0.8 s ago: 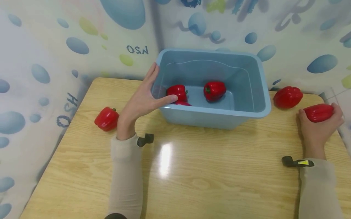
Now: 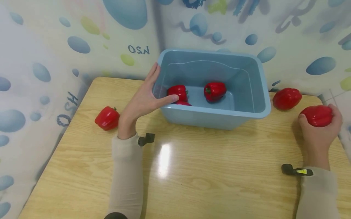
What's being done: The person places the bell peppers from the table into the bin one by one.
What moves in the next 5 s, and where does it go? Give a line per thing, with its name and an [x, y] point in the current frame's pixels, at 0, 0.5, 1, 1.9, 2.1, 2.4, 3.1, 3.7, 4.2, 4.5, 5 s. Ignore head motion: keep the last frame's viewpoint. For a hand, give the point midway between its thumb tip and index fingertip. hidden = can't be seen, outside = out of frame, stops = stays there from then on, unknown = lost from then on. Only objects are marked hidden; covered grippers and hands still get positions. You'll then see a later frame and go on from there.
red bell pepper: [317, 116] [320, 112] [316, 108] [292, 105] [290, 105] [290, 104] [273, 98] [271, 96] [212, 104] stops
right hand: [313, 111] [319, 107] [312, 101] [284, 101] [283, 100] [282, 97] [266, 96] [265, 96] [266, 94] [267, 93] [274, 93]

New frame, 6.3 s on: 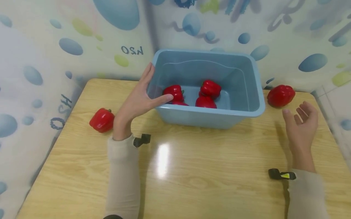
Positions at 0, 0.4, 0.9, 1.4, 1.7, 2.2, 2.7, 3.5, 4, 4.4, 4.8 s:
right hand: [293, 106] [287, 102] [282, 97] [281, 93] [280, 91] [278, 90] [278, 90] [277, 93] [279, 93] [280, 89] [281, 89]

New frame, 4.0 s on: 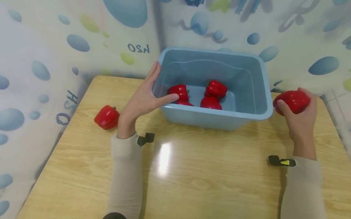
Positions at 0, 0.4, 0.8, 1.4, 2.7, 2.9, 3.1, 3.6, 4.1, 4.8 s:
red bell pepper: [292, 102] [295, 99] [299, 99] [298, 98] [287, 98] [286, 97] [281, 96] [273, 95] [222, 107] [222, 107]
right hand: [288, 96] [290, 92] [291, 92] [287, 92] [278, 92] [277, 91] [272, 91] [266, 90] stops

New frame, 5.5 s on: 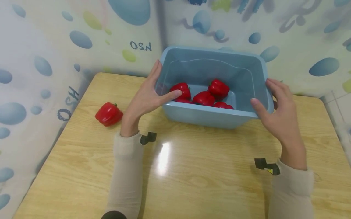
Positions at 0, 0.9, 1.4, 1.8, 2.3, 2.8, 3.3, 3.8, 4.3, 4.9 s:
red bell pepper: [109, 114] [109, 114] [109, 114] [109, 114] [109, 114] [109, 114] [109, 114] [111, 114] [113, 112] [114, 109]

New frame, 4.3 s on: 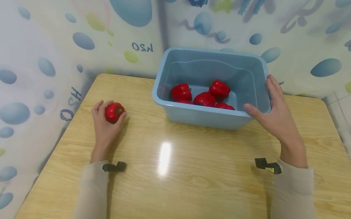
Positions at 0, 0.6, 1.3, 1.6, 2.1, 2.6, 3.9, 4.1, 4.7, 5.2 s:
red bell pepper: [114, 113] [115, 110] [121, 103] [125, 96] [126, 88] [139, 79] [152, 76] [152, 75] [169, 84] [186, 91]
left hand: [115, 108] [116, 104] [120, 96] [124, 89] [126, 80] [139, 71] [157, 70] [158, 70] [164, 72] unknown

